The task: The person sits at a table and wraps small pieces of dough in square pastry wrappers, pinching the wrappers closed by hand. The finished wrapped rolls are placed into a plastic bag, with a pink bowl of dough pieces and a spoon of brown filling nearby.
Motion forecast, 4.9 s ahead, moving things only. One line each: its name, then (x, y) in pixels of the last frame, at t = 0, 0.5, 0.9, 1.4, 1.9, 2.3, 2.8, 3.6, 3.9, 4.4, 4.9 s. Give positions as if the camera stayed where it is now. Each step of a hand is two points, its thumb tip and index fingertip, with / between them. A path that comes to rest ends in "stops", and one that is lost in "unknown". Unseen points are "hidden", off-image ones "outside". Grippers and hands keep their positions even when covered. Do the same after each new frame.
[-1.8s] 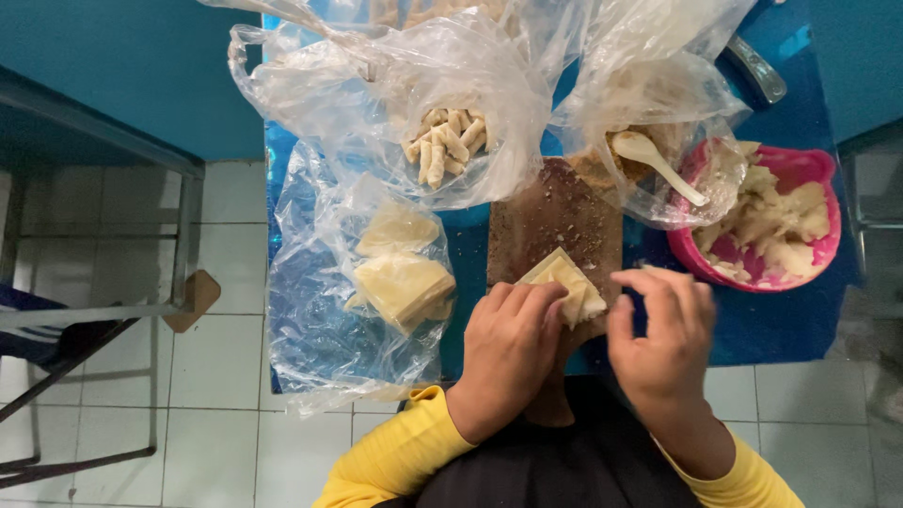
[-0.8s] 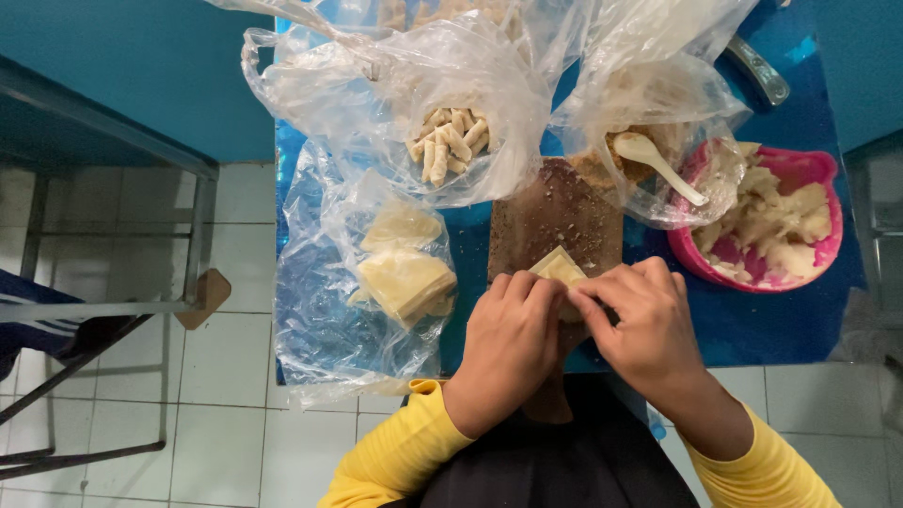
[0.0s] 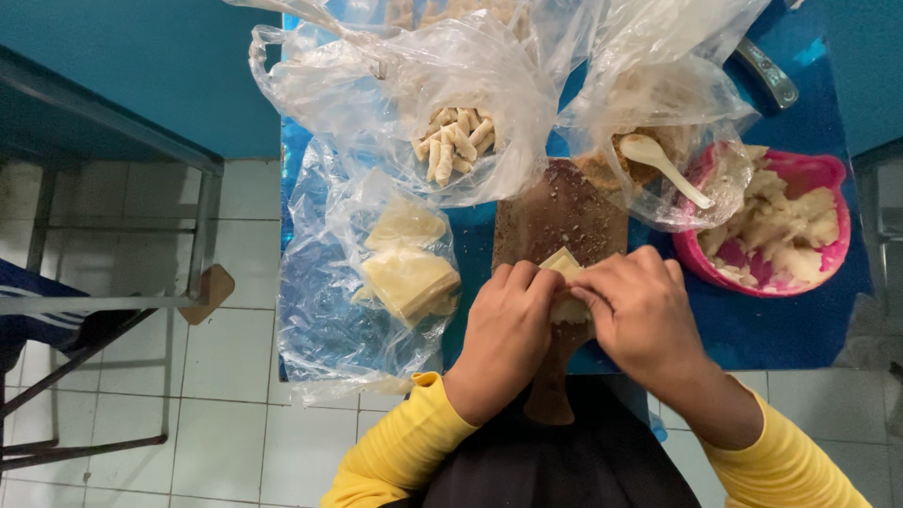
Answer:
pastry wrapper formed into a small roll: (566, 279) (566, 275) (565, 266) (565, 260) (557, 252) (585, 287) (541, 235) (478, 160) stops
left hand: (548, 308)/(558, 288) (546, 307)/(558, 285) (544, 289)/(557, 273) (548, 290)/(557, 268) (542, 281)/(545, 244) (563, 306)/(573, 286) (436, 170)/(432, 157) (489, 283)/(494, 268) (535, 300)/(529, 285) (536, 302)/(532, 295) (535, 301)/(531, 296)
right hand: (580, 295)/(578, 284) (581, 297)/(577, 279) (579, 276)/(580, 268) (586, 275)/(576, 259) (586, 269)/(569, 237) (603, 308)/(600, 267) (727, 305)/(765, 237) (675, 334)/(663, 289) (615, 291)/(564, 260) (627, 284)/(570, 255) (645, 314)/(574, 282)

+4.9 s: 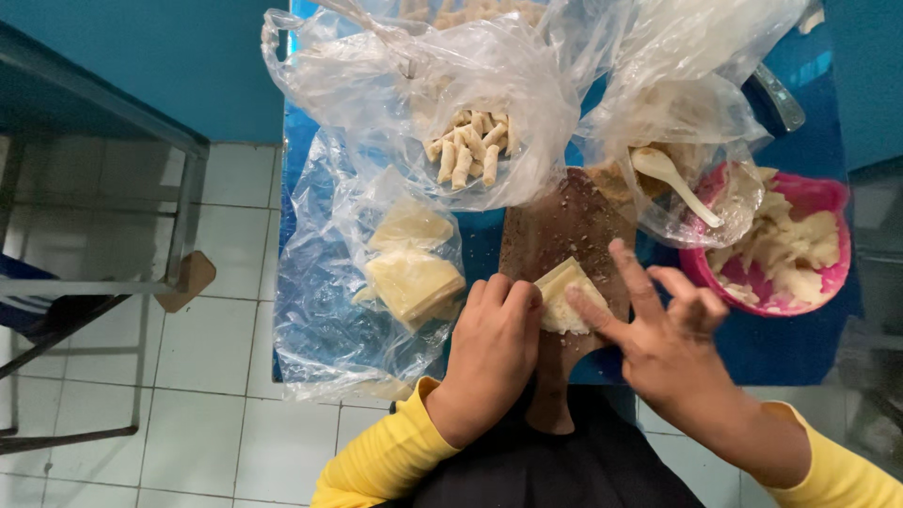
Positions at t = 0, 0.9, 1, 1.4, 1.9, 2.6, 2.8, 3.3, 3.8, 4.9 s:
white plastic spoon: (673, 179) (673, 179) (673, 179) (673, 179) (673, 179) (673, 179) (673, 179) (665, 170) (670, 156) (675, 174)
left hand: (535, 308)/(532, 303) (535, 308)/(535, 297) (535, 307)/(534, 296) (535, 308)/(537, 291) (534, 306)/(534, 292) (536, 309)/(540, 300) (535, 310)/(540, 301) (529, 318)/(544, 293) (532, 317)/(542, 302) (547, 313)/(551, 285)
right hand: (641, 325)/(574, 290) (651, 298)/(587, 263) (644, 304)/(572, 272) (643, 310)/(583, 270) (663, 344)/(600, 308) (659, 335)/(593, 297) (684, 327)/(643, 296) (686, 211)/(697, 198) (695, 174)/(714, 177) (726, 166)/(718, 159)

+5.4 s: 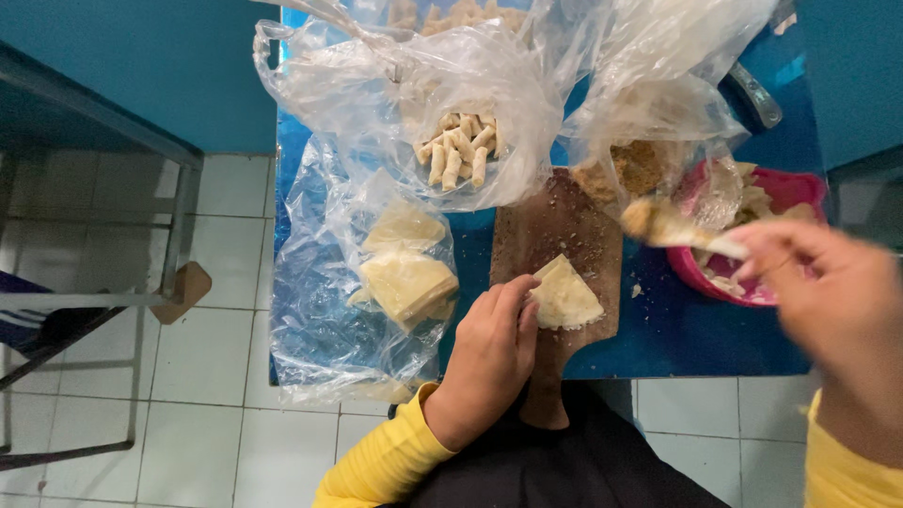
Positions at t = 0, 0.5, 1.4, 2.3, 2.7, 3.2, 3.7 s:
white plastic spoon: (684, 234) (597, 293) (662, 170) (667, 184) stops
left hand: (534, 308)/(535, 280) (534, 309)/(534, 277) (548, 310)/(550, 274) (550, 318)/(559, 292) (557, 330)/(564, 305) (543, 332)/(553, 304) (552, 325)/(555, 303)
right hand: (747, 238)/(731, 230) (668, 326)/(643, 307) (697, 217)/(711, 182) (593, 313)/(597, 301) (581, 318)/(589, 293) (624, 336)/(614, 311) (573, 312)/(574, 298)

